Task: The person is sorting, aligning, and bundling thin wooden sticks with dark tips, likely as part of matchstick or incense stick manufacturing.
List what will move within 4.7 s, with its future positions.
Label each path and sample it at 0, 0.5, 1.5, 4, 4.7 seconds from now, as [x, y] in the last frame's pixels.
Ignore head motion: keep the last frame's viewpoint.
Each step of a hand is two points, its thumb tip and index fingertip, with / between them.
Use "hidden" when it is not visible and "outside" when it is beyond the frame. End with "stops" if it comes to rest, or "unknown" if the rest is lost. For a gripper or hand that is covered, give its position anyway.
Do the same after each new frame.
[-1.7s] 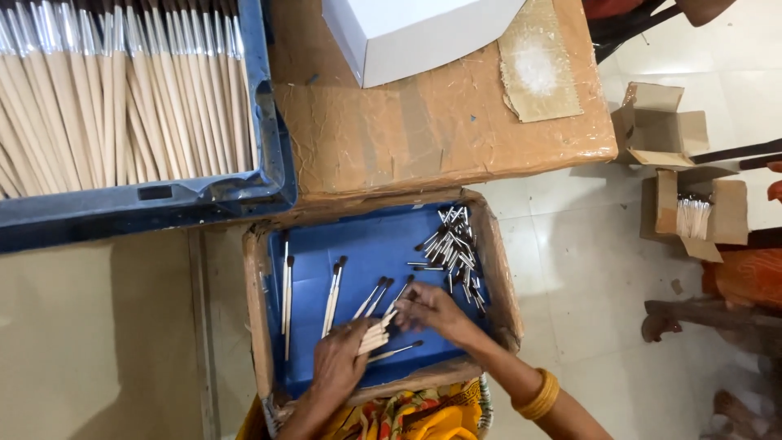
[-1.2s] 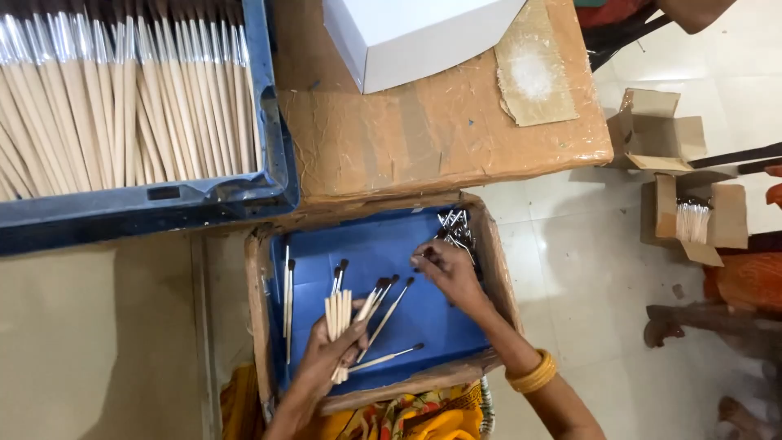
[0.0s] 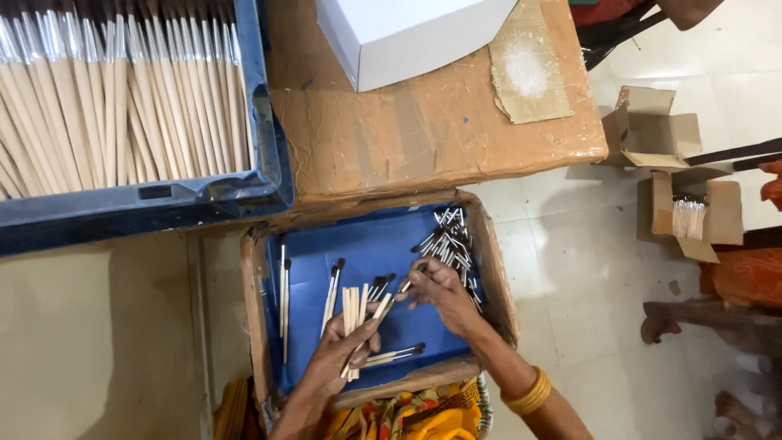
thin wooden paintbrush: [376, 317] [395, 312] [390, 305] hidden hidden
left hand: [371, 321]/[379, 309] [385, 315]/[395, 310] [360, 317]/[366, 302] unknown
right hand: [414, 275]/[407, 273] [426, 274]/[425, 280] [411, 253]/[412, 248] [442, 241]/[446, 231] [437, 246]/[439, 242]

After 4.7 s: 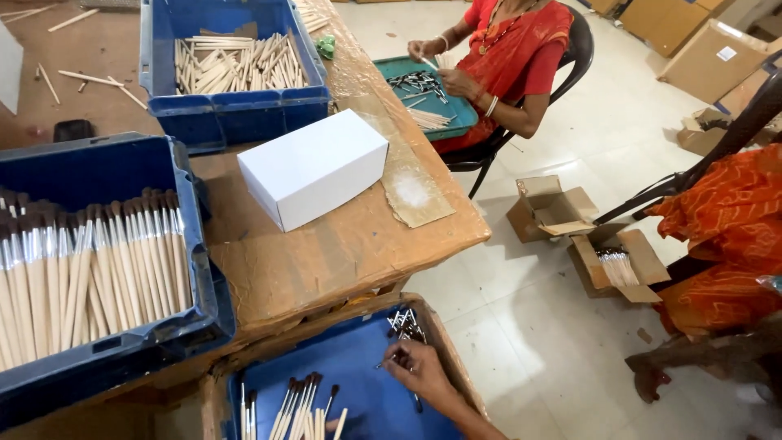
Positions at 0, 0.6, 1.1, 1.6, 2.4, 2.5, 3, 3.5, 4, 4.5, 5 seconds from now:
thin wooden paintbrush: hidden hidden hidden hidden outside outside [357, 430] [344, 428] [344, 428] [344, 428] hidden
right hand: [387, 365]/[389, 361] [375, 388]/[375, 390] [360, 407]/[364, 408] [396, 403]/[397, 401] [375, 375]/[376, 366] [371, 374]/[374, 366] [367, 394]/[368, 398] [391, 341]/[380, 328] [368, 384]/[366, 383] [370, 359]/[375, 349] [369, 368]/[367, 368]

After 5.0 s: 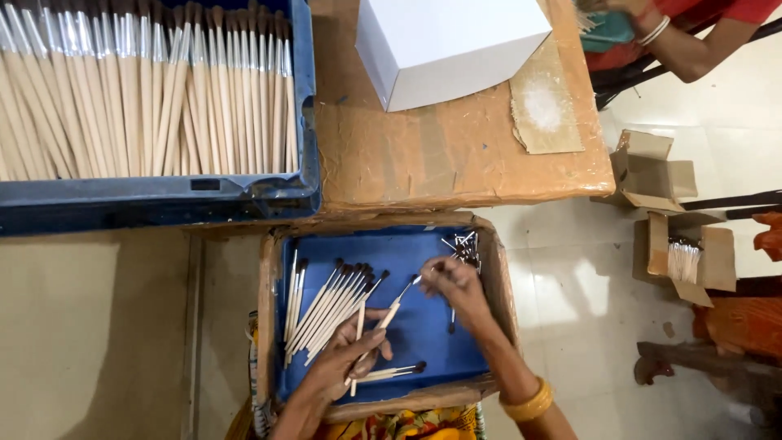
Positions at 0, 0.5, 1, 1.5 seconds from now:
small bundle of wooden handles: [359, 342] [365, 345] [337, 347] [393, 330]
thin wooden paintbrush: [384, 324] [399, 324] [387, 304] [387, 304]
left hand: [379, 329]/[388, 318] [391, 329]/[393, 332] [348, 350]/[349, 342] [390, 326]/[407, 324]
right hand: [429, 272]/[426, 271] [416, 299]/[417, 302] [439, 265]/[447, 237] [433, 287]/[429, 288]

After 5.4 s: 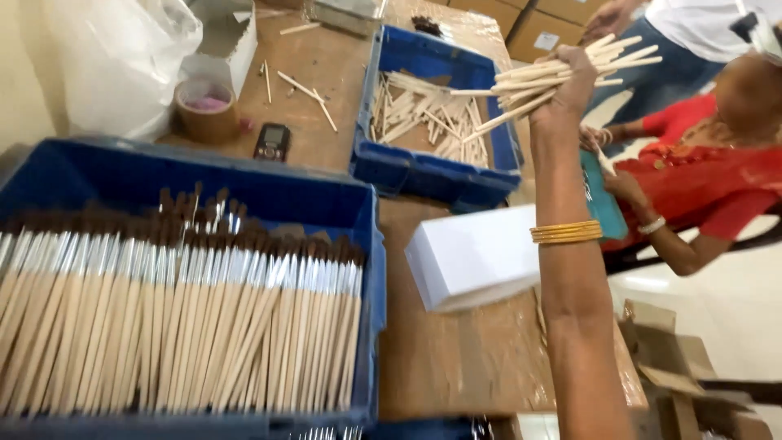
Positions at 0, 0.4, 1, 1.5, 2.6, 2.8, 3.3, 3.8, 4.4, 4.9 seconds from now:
large bundle of wooden handles: [560, 81] [586, 207] [552, 300] [531, 324] outside outside outside outside outside outside
right hand: [565, 53]/[562, 58] [581, 186]/[574, 181] [521, 308]/[538, 290] [517, 320]/[536, 299] outside outside outside outside outside outside

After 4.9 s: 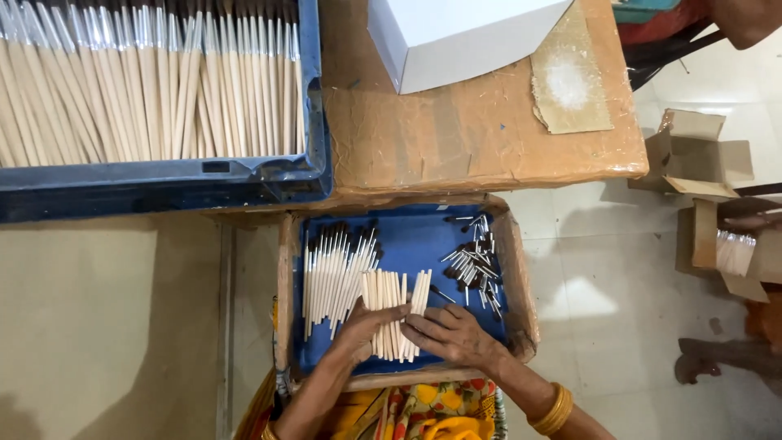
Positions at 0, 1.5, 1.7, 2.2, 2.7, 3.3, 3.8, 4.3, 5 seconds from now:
large bundle of wooden handles: [392, 315] [386, 327] [388, 326] [388, 325] [381, 329] [355, 327] [360, 331] [383, 329] [383, 327]
bunch of wooden handles: hidden [440, 345] [441, 345] [440, 339] [420, 329] [450, 310] [423, 290] [417, 301] [426, 313]
left hand: [405, 308]/[392, 295] [403, 321]/[397, 308] [402, 319]/[394, 308] [402, 314]/[389, 303] [394, 330]/[402, 309] [372, 323]/[378, 304] [380, 326]/[383, 311] [407, 332]/[405, 317] [403, 332]/[403, 292]
right hand: [424, 334]/[404, 323] [424, 344]/[403, 331] [425, 343]/[408, 330] [425, 342]/[406, 329] [426, 342]/[401, 336] [439, 304]/[436, 309] [430, 293]/[414, 272] [397, 309]/[396, 305] [408, 312]/[407, 312]

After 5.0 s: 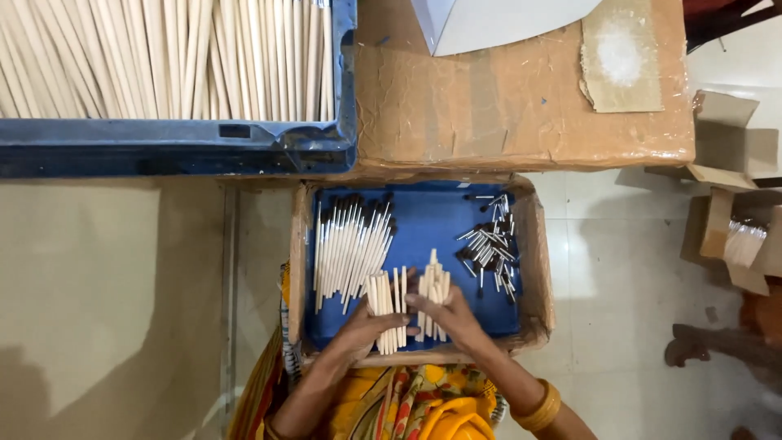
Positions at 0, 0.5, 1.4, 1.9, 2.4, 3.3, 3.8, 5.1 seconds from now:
bunch of wooden handles: [433, 299] [437, 324] [437, 329] [448, 303] [423, 342] [430, 330] [437, 299] [452, 306]
left hand: [408, 318]/[410, 276] [402, 325]/[412, 282] [401, 314]/[411, 289] [400, 315]/[413, 286] [396, 314]/[416, 297] [396, 320]/[407, 292] [411, 315]/[419, 281] [402, 316]/[426, 287]
right hand: [414, 297]/[412, 296] [425, 322]/[425, 301] [424, 327]/[413, 318] [433, 307]/[429, 291] [413, 351]/[412, 319] [424, 328]/[404, 315] [415, 307]/[413, 295] [440, 323]/[436, 302]

